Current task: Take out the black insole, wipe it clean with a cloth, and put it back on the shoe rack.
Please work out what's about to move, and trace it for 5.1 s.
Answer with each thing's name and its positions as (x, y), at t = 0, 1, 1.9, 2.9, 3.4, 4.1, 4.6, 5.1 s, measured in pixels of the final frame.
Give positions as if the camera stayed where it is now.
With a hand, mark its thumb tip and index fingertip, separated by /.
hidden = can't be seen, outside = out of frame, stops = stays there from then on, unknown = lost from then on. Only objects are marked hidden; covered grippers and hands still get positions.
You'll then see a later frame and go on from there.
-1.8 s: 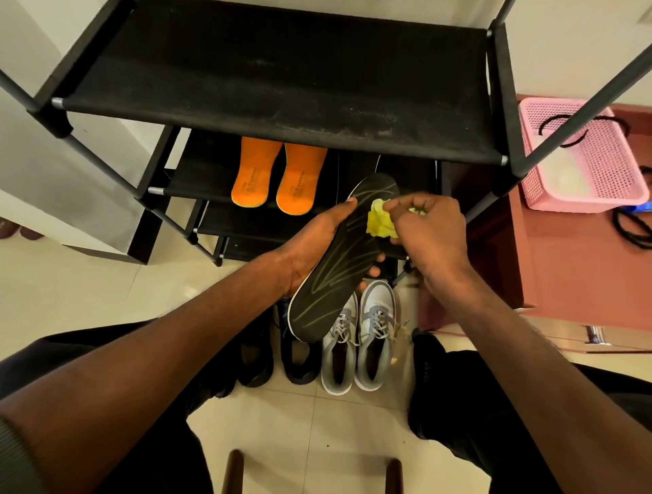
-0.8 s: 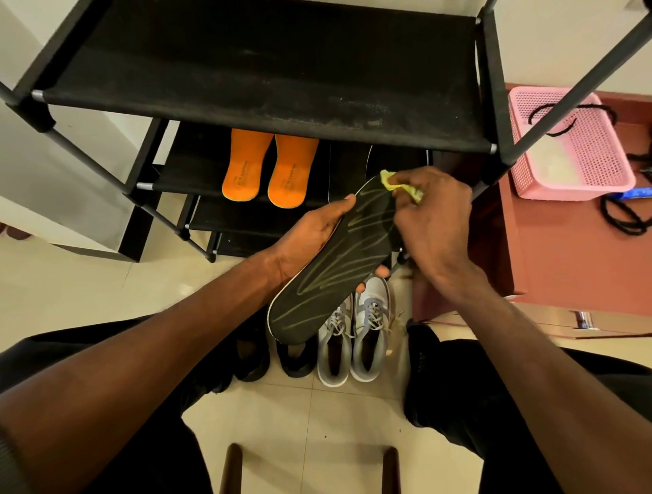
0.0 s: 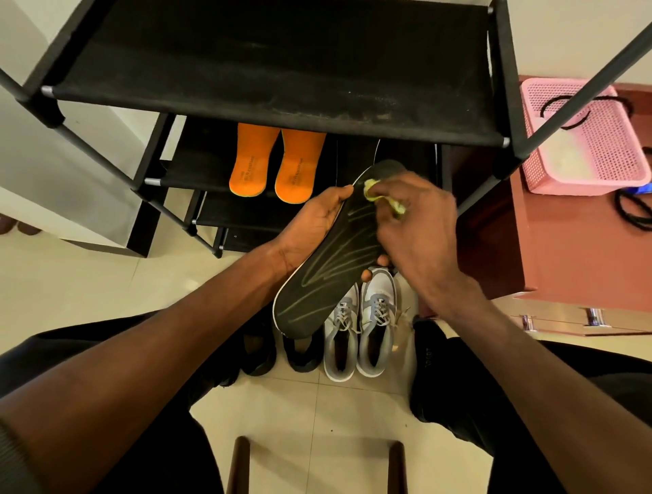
black insole with chalk marks: (338, 253) (341, 264) (332, 267) (326, 263) (338, 272) (338, 269) (334, 268) (330, 266)
yellow cloth: (384, 197) (370, 196) (370, 200) (368, 211) (390, 195) (381, 209) (393, 197) (370, 211)
left hand: (352, 190)/(380, 213) (356, 181)/(391, 208) (354, 188)/(382, 208) (348, 187)/(373, 203) (359, 192)/(398, 206) (358, 192)/(396, 211) (365, 195)/(404, 217) (357, 196)/(384, 217)
right hand: (384, 200)/(370, 187) (372, 193)/(370, 189) (372, 201)/(361, 189) (352, 207)/(350, 195) (385, 176)/(384, 173) (373, 192)/(368, 188) (388, 182)/(382, 177) (360, 202)/(353, 198)

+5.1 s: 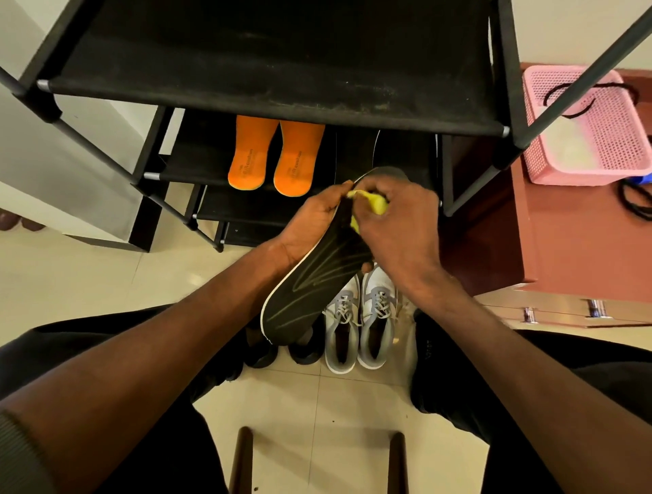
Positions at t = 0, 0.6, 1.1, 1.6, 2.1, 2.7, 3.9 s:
black insole with chalk marks: (328, 259) (323, 260) (327, 264) (325, 266) (316, 249) (314, 254) (321, 255)
yellow cloth: (369, 204) (348, 226) (364, 209) (373, 202) (348, 218) (343, 224) (352, 217)
left hand: (356, 188)/(382, 209) (348, 188)/(355, 212) (350, 192)/(372, 207) (350, 198)/(372, 215) (335, 178)/(359, 195) (332, 179)/(360, 197) (347, 178)/(370, 202)
right hand: (358, 194)/(351, 191) (334, 220)/(326, 215) (351, 202)/(344, 192) (360, 192)/(353, 185) (331, 218)/(323, 211) (326, 222)/(317, 213) (335, 210)/(327, 202)

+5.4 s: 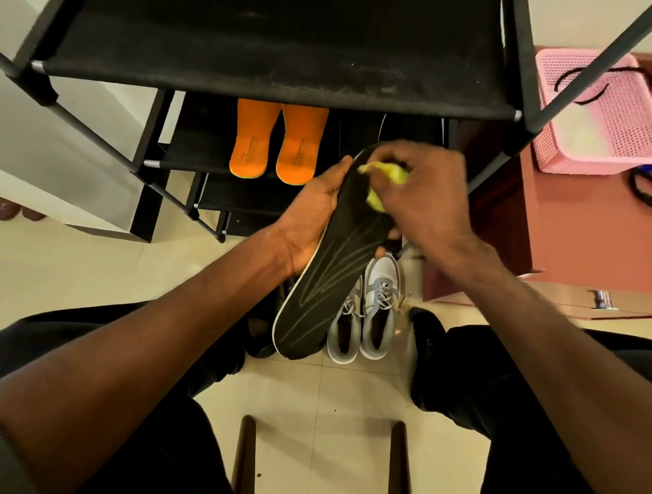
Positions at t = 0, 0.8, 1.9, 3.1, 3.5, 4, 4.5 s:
black insole with chalk marks: (336, 253) (349, 248) (344, 258) (337, 269) (337, 264) (333, 267) (332, 259)
yellow cloth: (384, 179) (418, 156) (365, 191) (386, 182) (372, 194) (371, 191) (396, 172)
left hand: (355, 163)/(401, 191) (359, 154)/(408, 188) (348, 163)/(389, 181) (358, 165)/(394, 192) (355, 164)/(389, 192) (352, 168)/(389, 195) (349, 163)/(382, 184)
right hand: (370, 166)/(365, 159) (407, 136)/(402, 133) (349, 181)/(346, 170) (371, 178)/(365, 167) (358, 189)/(351, 174) (357, 184)/(351, 172) (385, 165)/(375, 154)

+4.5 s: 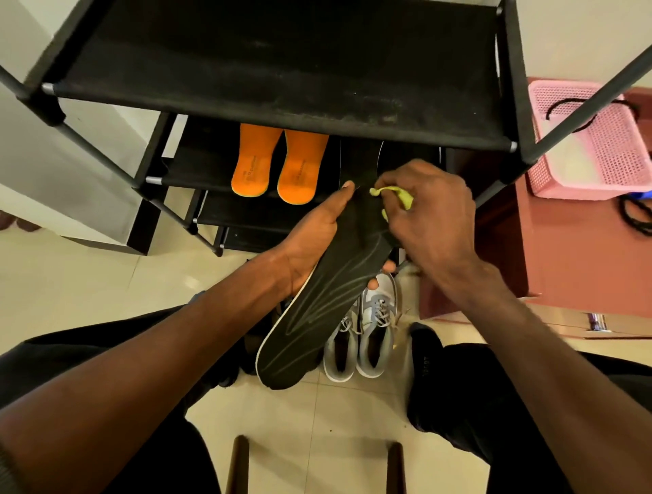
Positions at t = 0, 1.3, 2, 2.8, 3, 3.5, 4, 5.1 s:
black insole with chalk marks: (333, 280) (333, 282) (334, 271) (335, 271) (331, 273) (332, 267) (329, 260) (333, 267)
yellow cloth: (397, 197) (408, 190) (372, 214) (393, 207) (377, 221) (389, 213) (379, 213) (392, 211)
left hand: (352, 187)/(383, 208) (360, 193)/(390, 213) (336, 178)/(367, 194) (344, 179)/(372, 196) (335, 183)/(362, 196) (332, 174)/(357, 189) (327, 172)/(354, 190) (340, 176)/(366, 193)
right hand: (387, 189)/(377, 178) (402, 185)/(394, 174) (362, 213)/(357, 202) (388, 202)/(380, 196) (359, 218)/(351, 212) (377, 208)/(370, 201) (367, 209)/(362, 202) (382, 210)/(381, 206)

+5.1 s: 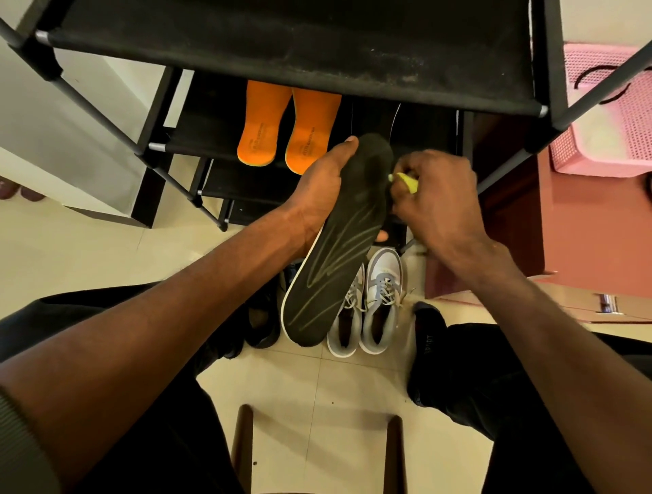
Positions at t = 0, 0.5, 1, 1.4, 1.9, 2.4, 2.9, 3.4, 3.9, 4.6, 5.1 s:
black insole with chalk marks: (343, 239) (351, 250) (346, 249) (337, 241) (348, 250) (351, 249) (326, 232) (351, 226) (342, 223) (345, 223) (337, 220)
yellow cloth: (406, 182) (417, 170) (417, 164) (369, 210) (417, 166) (427, 163) (361, 230) (415, 171) (384, 199) (390, 192) (390, 197)
left hand: (353, 142)/(381, 161) (371, 155)/(401, 173) (374, 155)/(403, 176) (351, 145)/(377, 159) (372, 152)/(407, 173) (375, 155)/(411, 178) (344, 139)/(376, 155) (371, 138)/(399, 163) (348, 133)/(386, 155) (352, 137)/(396, 154) (345, 130)/(380, 151)
right hand: (395, 181)/(395, 178) (405, 160)/(397, 158) (405, 158)/(396, 152) (345, 203)/(337, 198) (400, 155)/(392, 152) (414, 153)/(407, 146) (339, 229)/(332, 227) (402, 166)/(395, 156) (374, 192)/(373, 185) (373, 189)/(370, 184) (372, 198)/(367, 191)

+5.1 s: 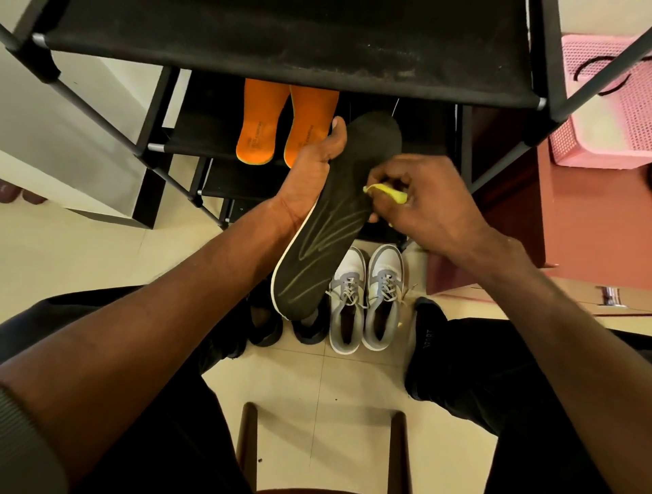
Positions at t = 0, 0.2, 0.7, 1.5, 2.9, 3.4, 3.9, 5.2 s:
yellow cloth: (388, 193) (374, 207) (386, 192) (397, 185) (364, 202) (369, 195) (365, 199) (331, 210)
left hand: (342, 126)/(378, 146) (344, 128)/(379, 141) (350, 127)/(385, 146) (351, 125)/(378, 137) (329, 153)/(340, 147) unknown
right hand: (371, 194)/(366, 187) (354, 208)/(348, 199) (365, 192)/(359, 185) (382, 169)/(375, 164) (341, 185)/(338, 179) (349, 176)/(345, 168) (339, 191)/(337, 189) (339, 209)/(329, 200)

